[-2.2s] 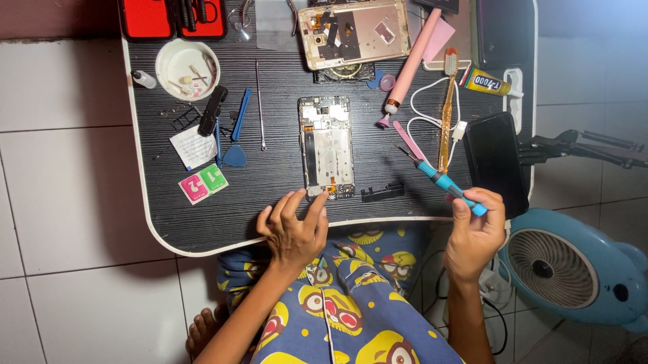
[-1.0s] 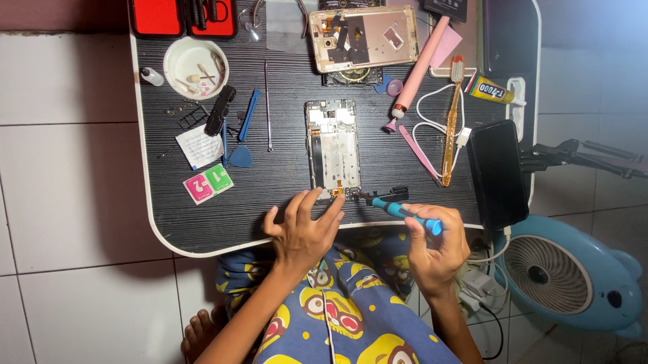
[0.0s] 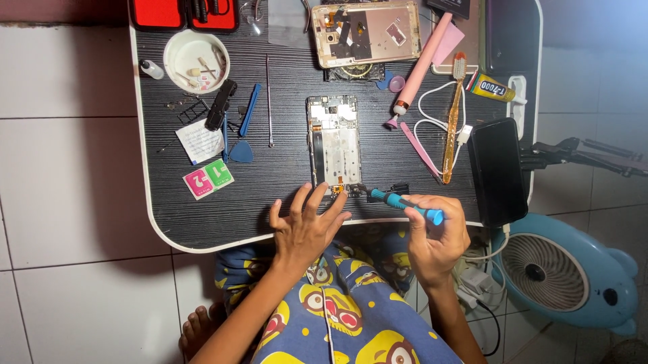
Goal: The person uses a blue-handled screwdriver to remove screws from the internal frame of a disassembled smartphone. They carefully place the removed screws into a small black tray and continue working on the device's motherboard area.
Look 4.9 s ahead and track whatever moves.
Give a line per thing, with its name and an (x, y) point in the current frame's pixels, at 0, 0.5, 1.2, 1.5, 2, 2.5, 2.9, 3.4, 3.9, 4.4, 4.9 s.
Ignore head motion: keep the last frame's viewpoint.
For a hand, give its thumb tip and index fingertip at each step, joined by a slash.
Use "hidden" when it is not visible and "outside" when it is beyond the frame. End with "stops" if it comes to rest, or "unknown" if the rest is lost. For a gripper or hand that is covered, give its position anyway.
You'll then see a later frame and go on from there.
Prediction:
blue-handled screwdriver: (400, 202) (392, 203) (383, 189) (382, 186) (376, 184) (376, 191) (378, 187) (376, 178) (373, 180) (380, 175) (409, 178)
right hand: (405, 205)/(419, 205) (387, 205)/(405, 201) (382, 196)/(397, 195) (383, 194)/(397, 191) (371, 200)/(387, 185) (374, 200)/(391, 194) (373, 195)/(391, 188) (375, 192)/(394, 173) (368, 192)/(391, 176) (374, 187)/(398, 169) (397, 186)/(445, 169)

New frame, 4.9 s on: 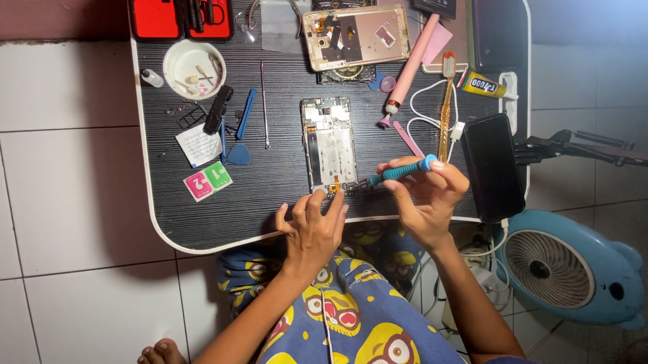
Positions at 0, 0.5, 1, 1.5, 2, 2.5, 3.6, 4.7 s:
blue-handled screwdriver: (397, 173) (383, 178) (380, 179) (379, 182) (386, 179) (382, 180) (377, 183) (364, 182)
right hand: (387, 182)/(431, 162) (375, 188)/(413, 175) (371, 189)/(407, 177) (369, 191)/(406, 178) (370, 185)/(417, 172) (367, 187)/(415, 175) (359, 189)/(404, 181) (353, 197)/(381, 178)

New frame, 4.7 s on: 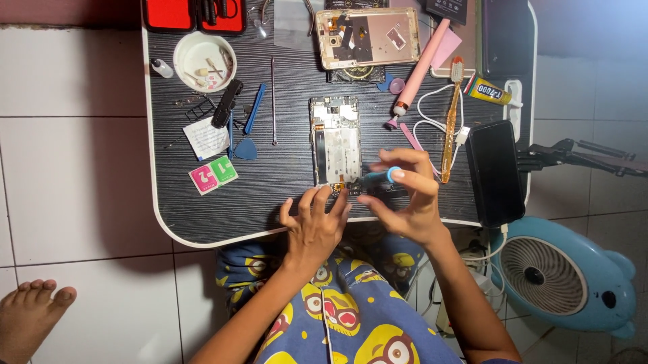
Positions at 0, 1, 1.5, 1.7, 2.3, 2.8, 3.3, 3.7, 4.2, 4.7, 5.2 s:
blue-handled screwdriver: (377, 178) (382, 176) (447, 166) (455, 167) (479, 162) (474, 172) (451, 177) (400, 193) (381, 191) (379, 192) (347, 203)
left hand: (348, 206)/(343, 193) (349, 202)/(343, 195) (347, 199)/(343, 197) (359, 193)/(355, 182) (365, 117)/(369, 121) (345, 36)/(359, 37) (341, 122)/(340, 124) (327, 199)/(325, 192) (330, 194)/(326, 190) stops
right hand: (364, 192)/(395, 174) (377, 186)/(404, 166) (432, 171)/(506, 158) (441, 171)/(515, 161) (465, 167)/(535, 162) (463, 176)/(517, 169) (437, 179)/(506, 175) (382, 197)/(449, 192) (361, 196)/(421, 191) (360, 197)/(418, 192) (339, 215)/(362, 206)

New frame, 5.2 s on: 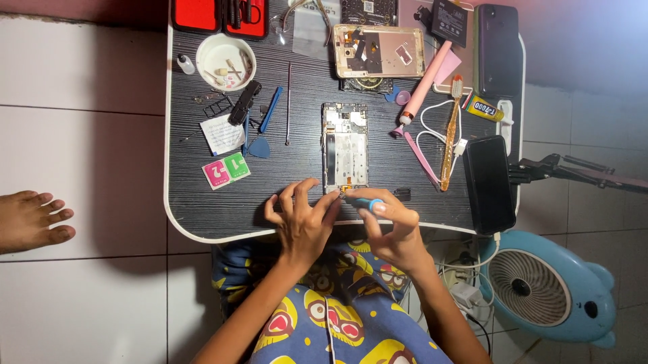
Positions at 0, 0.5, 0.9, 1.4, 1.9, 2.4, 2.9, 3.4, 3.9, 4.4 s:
blue-handled screwdriver: (362, 202) (374, 195) (367, 193) (365, 198) (369, 196) (365, 197) (371, 196) (375, 191) (392, 186) (412, 187)
right hand: (352, 215)/(379, 204) (360, 204)/(394, 195) (357, 201)/(383, 191) (356, 210)/(384, 196) (358, 205)/(389, 194) (362, 207)/(386, 197) (359, 204)/(394, 193) (362, 202)/(398, 183) (372, 194)/(424, 176) (391, 187)/(460, 177)

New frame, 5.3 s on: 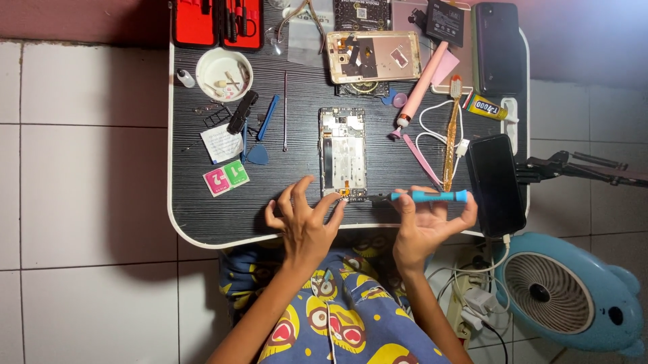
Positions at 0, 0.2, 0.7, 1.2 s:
blue-handled screwdriver: (422, 196) (440, 195) (478, 201) (481, 202)
right hand: (407, 193)/(472, 195) (423, 190)/(489, 196) (465, 194)/(524, 208) (471, 194)/(526, 207)

